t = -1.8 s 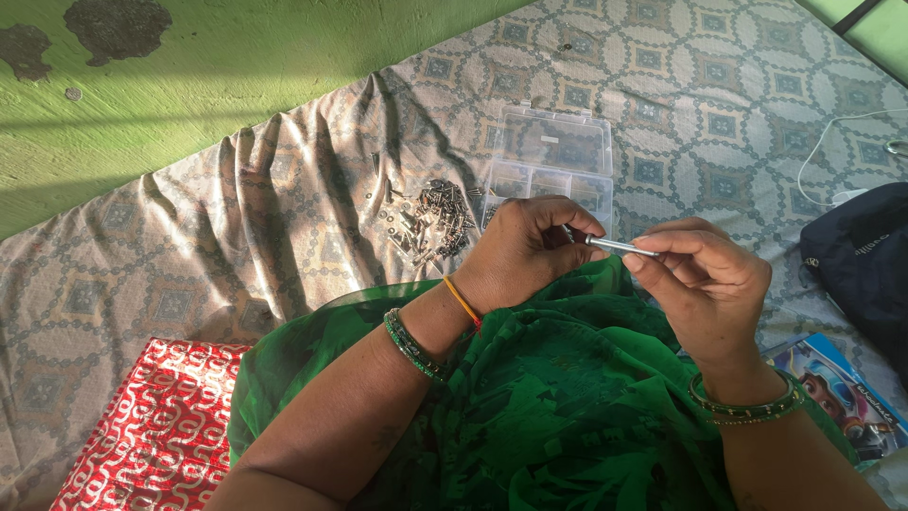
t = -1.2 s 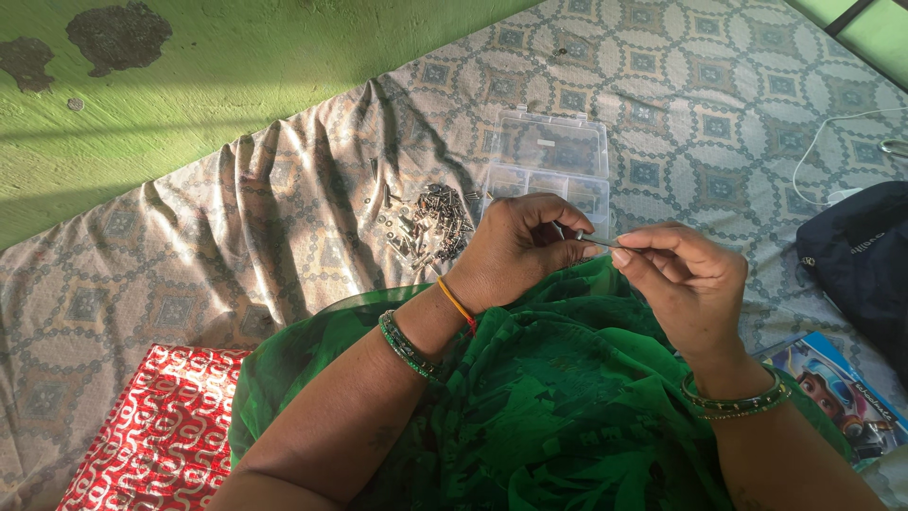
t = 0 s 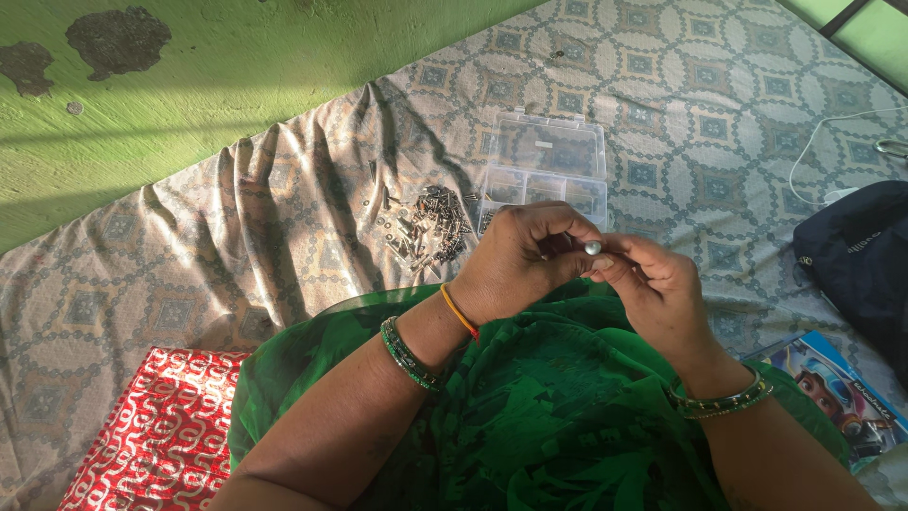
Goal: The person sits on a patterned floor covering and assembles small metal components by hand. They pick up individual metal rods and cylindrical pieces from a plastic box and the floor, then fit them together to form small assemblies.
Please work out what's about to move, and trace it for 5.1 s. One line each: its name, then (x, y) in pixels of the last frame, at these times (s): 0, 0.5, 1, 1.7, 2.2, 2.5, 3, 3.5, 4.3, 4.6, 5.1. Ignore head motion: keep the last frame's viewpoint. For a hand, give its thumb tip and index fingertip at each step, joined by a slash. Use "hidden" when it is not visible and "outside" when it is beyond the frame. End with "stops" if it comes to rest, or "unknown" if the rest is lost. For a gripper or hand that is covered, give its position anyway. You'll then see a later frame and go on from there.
long silver bolt: (592, 248) (596, 253) (598, 260) (592, 243) (602, 242) (607, 243) (601, 248) (596, 236) (614, 265) stops
left hand: (595, 263)/(595, 244) (595, 264)/(598, 249) (601, 272)/(600, 256) (587, 257)/(588, 235) (591, 257)/(589, 234) (594, 247)/(577, 253) (579, 219)/(573, 275) (591, 256)/(601, 241) (602, 274)/(603, 258) (600, 272)/(600, 261) (600, 273)/(597, 262)
right hand: (600, 262)/(588, 249) (599, 267)/(591, 250) (600, 270)/(596, 251) (621, 259)/(628, 245) (628, 256)/(636, 243) (624, 256)/(628, 239) (617, 260)/(622, 241) (602, 264)/(584, 254) (596, 273)/(585, 250) stops

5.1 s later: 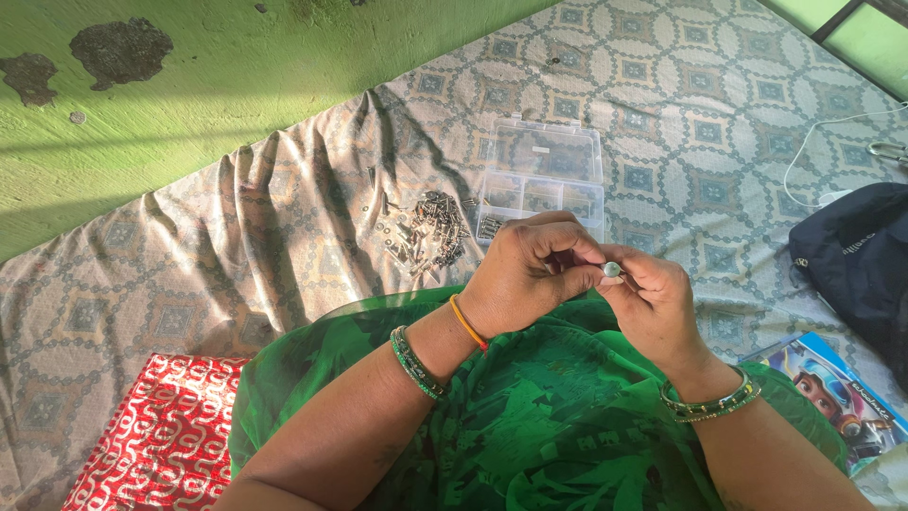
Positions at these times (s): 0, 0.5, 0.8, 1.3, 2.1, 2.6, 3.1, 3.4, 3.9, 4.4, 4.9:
long silver bolt: (611, 270) (598, 243) (606, 240) (607, 247) (583, 207) (593, 216) (591, 230) (584, 239) hidden hidden hidden
short thick silver bolt: hidden hidden hidden hidden hidden hidden hidden hidden (528, 195) (591, 220) (592, 222)
left hand: (598, 275)/(595, 264) (591, 257)/(587, 239) (591, 256)/(587, 236) (590, 246)/(568, 266) (455, 156)/(455, 173) (397, 214)/(393, 211) (399, 223)/(396, 225) (399, 212)/(396, 211) (516, 196)/(512, 197) (567, 226)/(570, 227) (580, 228)/(581, 218)
right hand: (596, 276)/(589, 254) (630, 252)/(626, 236) (633, 252)/(633, 235) (623, 258)/(624, 240) (586, 213)/(586, 206) (597, 221)/(594, 218) (597, 230)/(593, 231) (596, 235)/(584, 235) (558, 208)/(551, 192) (591, 235)/(587, 211) (601, 237)/(595, 212)

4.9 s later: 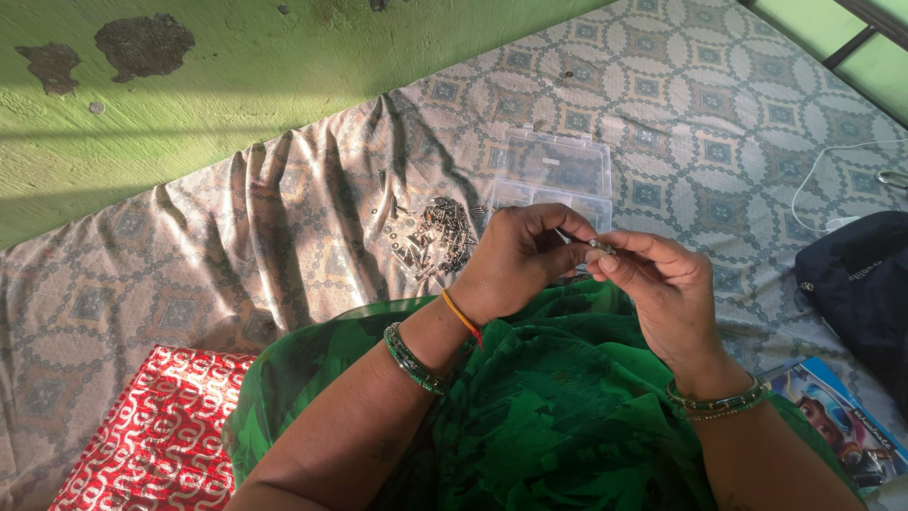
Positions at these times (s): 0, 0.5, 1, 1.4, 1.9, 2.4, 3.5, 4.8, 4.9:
short thick silver bolt: (600, 247) (605, 255) (602, 255) (608, 268) (609, 261) (623, 267) (613, 249) (621, 263) (621, 264)
left hand: (588, 253)/(590, 243) (587, 264)/(592, 242) (589, 228)/(579, 271) (595, 238)/(578, 288) (590, 241)/(583, 281) (602, 260)/(598, 257) (586, 250)/(594, 239) (597, 241)/(596, 284) (598, 241)/(593, 291)
right hand: (609, 262)/(603, 238) (616, 267)/(609, 246) (613, 268)/(611, 243) (604, 282)/(608, 258) (603, 273)/(609, 261) (604, 272)/(610, 246) (626, 262)/(629, 244) (620, 273)/(624, 251) (619, 274)/(622, 253)

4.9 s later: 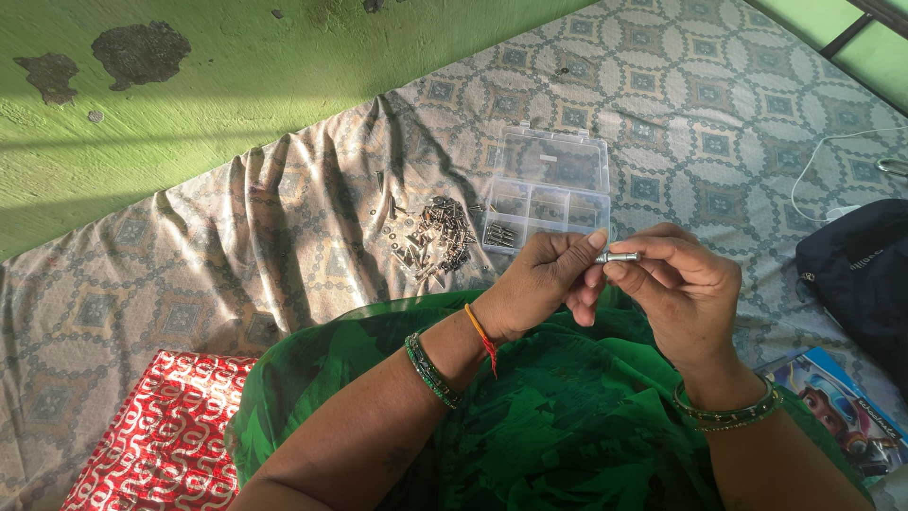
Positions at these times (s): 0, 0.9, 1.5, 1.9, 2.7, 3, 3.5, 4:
short thick silver bolt: (619, 257) (621, 244) (609, 244) (618, 245) (624, 246) (625, 245) (595, 235) (535, 191)
left hand: (595, 234)/(591, 284) (603, 243)/(595, 297) (594, 252)/(600, 245) (589, 234)/(595, 236) (590, 246)/(600, 236) (591, 246)/(599, 235) (576, 231)/(574, 231) (499, 173)/(498, 184)
right hand: (616, 266)/(619, 245) (620, 258)/(617, 254) (616, 257)/(619, 239) (621, 260)/(626, 233) (627, 258)/(632, 233) (631, 257)/(634, 236) (596, 248)/(592, 227) (538, 202)/(537, 189)

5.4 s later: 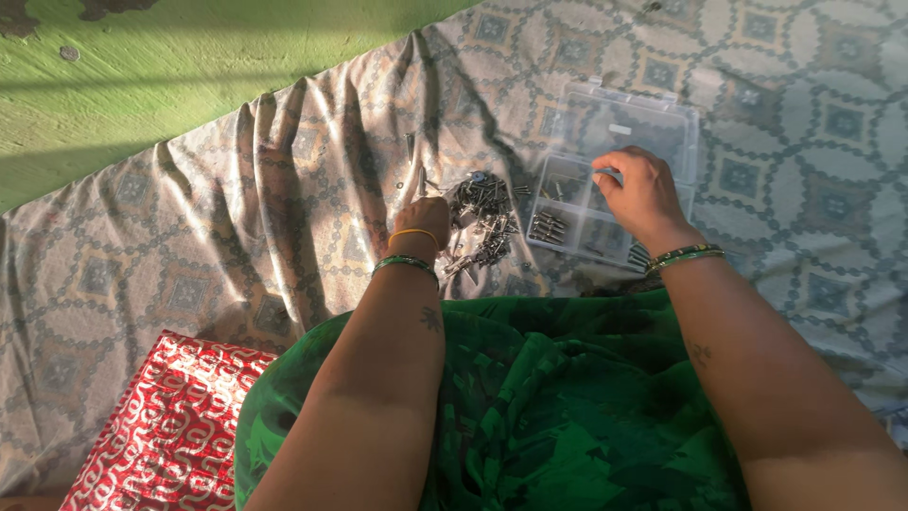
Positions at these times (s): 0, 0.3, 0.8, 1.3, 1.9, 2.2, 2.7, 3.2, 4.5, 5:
silver round-head bolt: hidden hidden (632, 230) (653, 279) (659, 280) (664, 286) (666, 277) (673, 270) (669, 288) (672, 283)
left hand: (435, 220)/(435, 217) (482, 192)/(481, 191) (612, 241)/(617, 228) (643, 287)/(637, 272) (651, 296)/(644, 278) (660, 302)/(652, 282) (656, 296)/(661, 271) (648, 284)/(652, 258) (657, 295)/(674, 276) (659, 294)/(665, 273)
right hand: (597, 176)/(597, 163) (628, 194)/(628, 181) (652, 253)/(639, 233) (652, 293)/(653, 271) (655, 289)/(657, 275) (655, 293)/(659, 278) (664, 291)/(675, 274) (690, 284)/(698, 262) (675, 304)/(680, 284) (685, 301)/(692, 281)

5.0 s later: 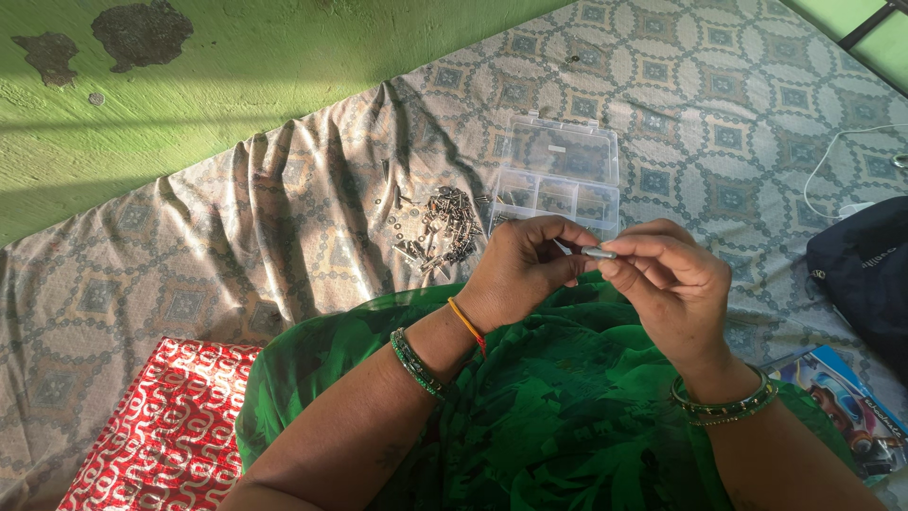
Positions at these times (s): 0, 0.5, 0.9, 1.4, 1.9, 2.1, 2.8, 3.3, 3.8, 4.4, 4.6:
silver round-head bolt: (599, 253) (598, 244) (600, 250) (610, 257) (610, 266) (611, 270) (600, 247) (615, 248) stops
left hand: (590, 263)/(594, 247) (590, 259)/(587, 238) (591, 265)/(601, 242) (596, 269)/(611, 243) (605, 280)/(618, 262) (607, 284)/(619, 266) (576, 234)/(596, 235) (584, 247)/(594, 234) (585, 256)/(597, 230) (586, 243)/(595, 242) (588, 244)/(596, 236)
right hand: (610, 266)/(613, 247) (621, 256)/(626, 242) (604, 265)/(605, 243) (606, 265)/(606, 246) (600, 273)/(607, 254) (599, 272)/(606, 255) (613, 261)/(613, 240) (620, 258)/(628, 240) stops

